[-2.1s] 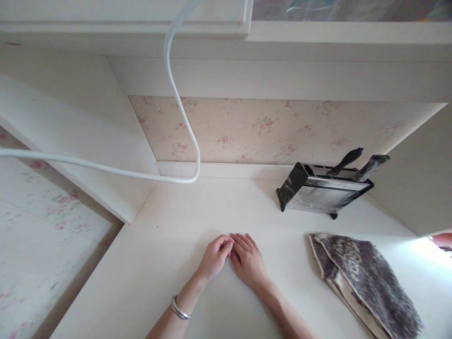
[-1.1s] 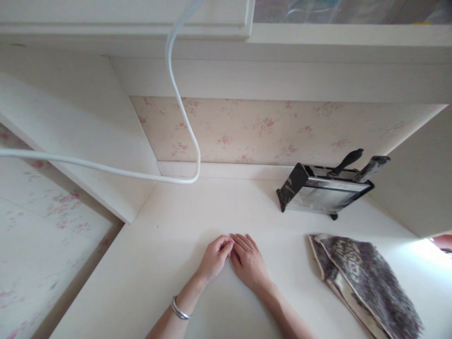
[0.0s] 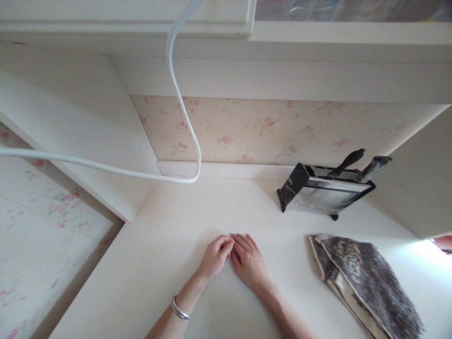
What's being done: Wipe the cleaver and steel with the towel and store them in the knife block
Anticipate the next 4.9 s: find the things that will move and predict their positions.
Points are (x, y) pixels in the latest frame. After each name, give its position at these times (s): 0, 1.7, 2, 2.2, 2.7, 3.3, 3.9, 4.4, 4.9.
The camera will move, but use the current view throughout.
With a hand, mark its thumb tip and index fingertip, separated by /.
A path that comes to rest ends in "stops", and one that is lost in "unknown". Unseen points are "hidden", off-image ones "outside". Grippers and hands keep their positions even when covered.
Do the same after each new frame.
black and metal knife block: (323, 192) (316, 193) (289, 182) (263, 176) (232, 178) stops
black-handled honing steel: (347, 163) (328, 162) (305, 156) (272, 146) (233, 149) (235, 149) (239, 129) (242, 135) (183, 239)
cleaver: (373, 169) (354, 171) (326, 164) (291, 153) (251, 153) stops
left hand: (233, 242)/(235, 245) (299, 202)/(293, 178) unknown
right hand: (235, 251)/(226, 242) (356, 190)/(345, 193) (329, 180)/(323, 187) (298, 168)/(293, 175) (261, 168)/(257, 172) (247, 243)/(243, 244) (249, 238)/(245, 238) (250, 239)/(245, 238) (247, 240)/(243, 241)

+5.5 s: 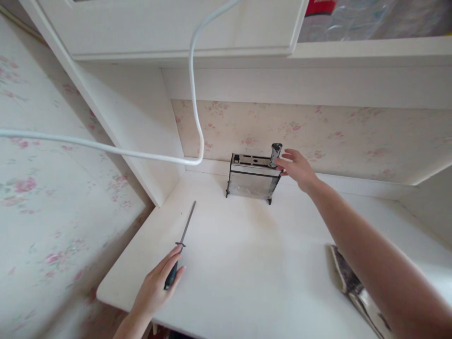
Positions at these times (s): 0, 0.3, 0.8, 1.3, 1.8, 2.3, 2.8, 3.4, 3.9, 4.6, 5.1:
black and metal knife block: (253, 178) (253, 178) (253, 178) (253, 178) (253, 178) (253, 178) (253, 178) (253, 178) (253, 178) (251, 177) (219, 168)
cleaver: (275, 155) (274, 154) (281, 141) (256, 191) (209, 241) (202, 248) stops
left hand: (180, 270)/(183, 255) (174, 276)/(178, 257) (173, 276)/(175, 257) (173, 278)/(177, 259) (166, 274)/(171, 258) (167, 270)/(169, 258) (153, 262)/(158, 258) (156, 262)/(158, 258) (158, 249)/(160, 247) (235, 161)/(236, 161) (200, 155)/(200, 154)
right hand: (274, 161)/(282, 152) (264, 162)/(269, 160) (284, 126)/(285, 128) (264, 212)/(256, 204) (212, 269)/(203, 268) (200, 276)/(194, 276) (201, 275)/(197, 276) (202, 272)/(197, 275) (216, 254)/(204, 253) (274, 165)/(271, 166) unknown

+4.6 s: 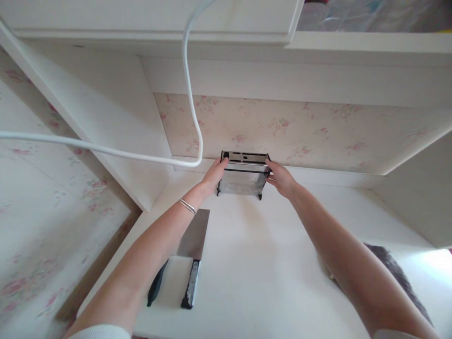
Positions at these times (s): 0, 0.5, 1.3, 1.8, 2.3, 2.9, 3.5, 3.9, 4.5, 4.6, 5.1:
black and metal knife block: (243, 175) (210, 167) stops
brown patterned towel: (388, 272) (388, 272) (388, 272) (388, 272) (373, 287) (288, 252) (279, 262) (288, 264) (308, 259) (312, 259) (319, 266)
left hand: (227, 160)/(227, 160) (189, 154)/(190, 153) (185, 154)/(186, 153) (194, 220)/(194, 216) (262, 284)/(262, 284) (256, 259)/(250, 240) (266, 251)/(268, 242) unknown

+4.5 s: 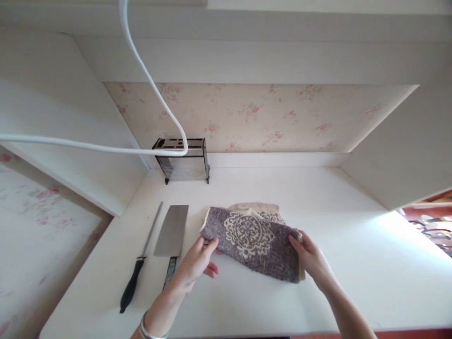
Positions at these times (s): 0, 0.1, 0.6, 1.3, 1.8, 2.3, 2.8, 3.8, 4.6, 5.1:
brown patterned towel: (253, 242) (254, 241) (258, 248) (293, 208) (245, 287) (249, 281) (246, 276) (244, 255) (215, 277) (192, 270)
left hand: (219, 238)/(217, 243) (219, 240)/(214, 257) (226, 245)/(228, 236) (204, 206)/(219, 204) (216, 259)/(214, 258) (216, 249)/(215, 236) outside/(227, 300) (213, 227)/(218, 220) (233, 249)/(236, 237) (209, 237)/(210, 231)
right hand: (289, 236)/(286, 233) (291, 235)/(287, 231) (307, 258)/(297, 257) (361, 217)/(355, 207) (286, 242)/(279, 241) (276, 230)/(275, 225) (294, 274)/(294, 247) (278, 217)/(275, 211) (240, 246)/(244, 223) (223, 246)/(224, 219)

